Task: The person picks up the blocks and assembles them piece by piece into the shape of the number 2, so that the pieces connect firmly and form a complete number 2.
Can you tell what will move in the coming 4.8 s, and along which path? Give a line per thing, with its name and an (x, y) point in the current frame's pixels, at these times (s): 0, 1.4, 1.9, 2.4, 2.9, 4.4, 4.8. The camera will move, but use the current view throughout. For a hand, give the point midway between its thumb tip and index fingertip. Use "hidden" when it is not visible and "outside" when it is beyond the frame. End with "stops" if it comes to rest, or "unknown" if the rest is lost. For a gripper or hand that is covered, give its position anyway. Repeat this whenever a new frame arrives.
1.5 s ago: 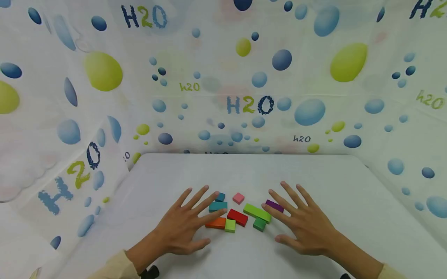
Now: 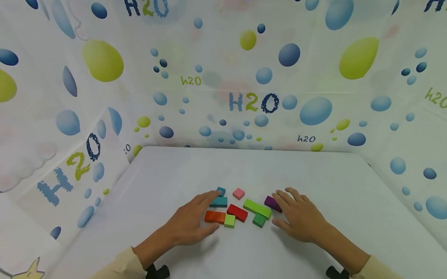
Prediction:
purple rectangular block: (273, 204) (275, 203) (273, 205) (266, 212) (257, 232) (259, 249) (256, 249)
left hand: (216, 209) (223, 214) (220, 213) (220, 217) (223, 225) (226, 232) (227, 226)
right hand: (267, 208) (274, 207) (272, 208) (264, 215) (255, 235) (253, 247) (256, 226)

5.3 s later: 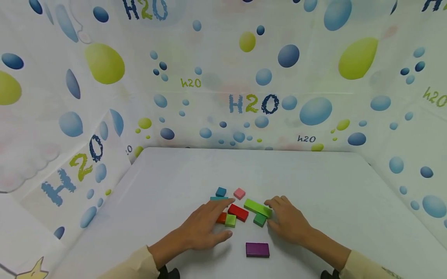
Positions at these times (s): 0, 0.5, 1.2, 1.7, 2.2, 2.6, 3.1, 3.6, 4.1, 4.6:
long lime green block: (258, 208) (258, 208) (258, 205) (249, 212) (236, 226) (230, 235) (228, 244) (229, 247) (230, 249) (231, 250)
left hand: (228, 217) (233, 209) (229, 207) (228, 211) (221, 222) (220, 228) (218, 233) stops
right hand: (261, 212) (263, 212) (263, 210) (253, 219) (241, 232) (235, 239) (233, 247) (235, 248) (235, 251) (235, 252)

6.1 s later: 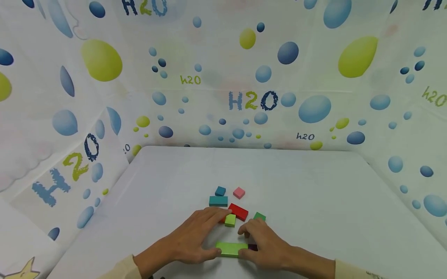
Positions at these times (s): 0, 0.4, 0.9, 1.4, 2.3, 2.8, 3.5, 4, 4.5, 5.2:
long lime green block: (232, 250) (248, 233) stops
red rectangular block: (238, 212) (238, 212) (238, 212) (243, 202) (246, 201) (244, 209) (241, 219) stops
left hand: (222, 230) (226, 221) (234, 203) (236, 198) (236, 204) (236, 211) (229, 221) (229, 222) (231, 222) (232, 227)
right hand: (233, 243) (237, 229) (246, 205) (245, 202) (247, 202) (245, 210) (241, 218) stops

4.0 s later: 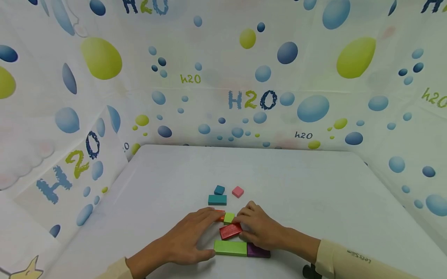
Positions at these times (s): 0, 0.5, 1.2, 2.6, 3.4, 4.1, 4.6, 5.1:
orange rectangular block: (221, 215) (221, 215) (221, 215) (221, 215) (215, 213) (219, 206) (226, 204) (232, 204)
left hand: (216, 232) (217, 232) (219, 238) (221, 252) stops
right hand: (229, 229) (230, 230) (231, 227) (215, 212) (214, 214) (218, 207) (225, 205) (231, 205)

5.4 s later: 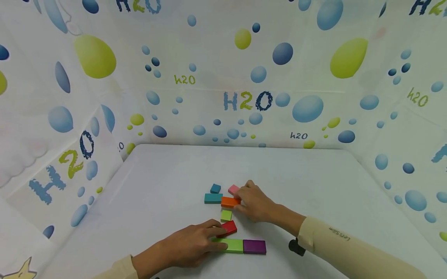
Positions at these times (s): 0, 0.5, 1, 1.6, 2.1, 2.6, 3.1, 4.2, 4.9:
orange rectangular block: (231, 203) (238, 202) (240, 205) (240, 207) (242, 209) (242, 213) (243, 219) stops
right hand: (229, 204) (235, 204) (238, 207) (238, 209) (240, 210) (241, 213) (241, 218) (240, 222) (240, 222)

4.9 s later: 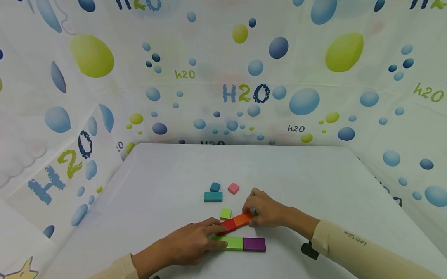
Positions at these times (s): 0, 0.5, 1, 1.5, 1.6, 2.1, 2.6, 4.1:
right hand: (240, 219) (240, 219) (240, 217) (250, 214) stops

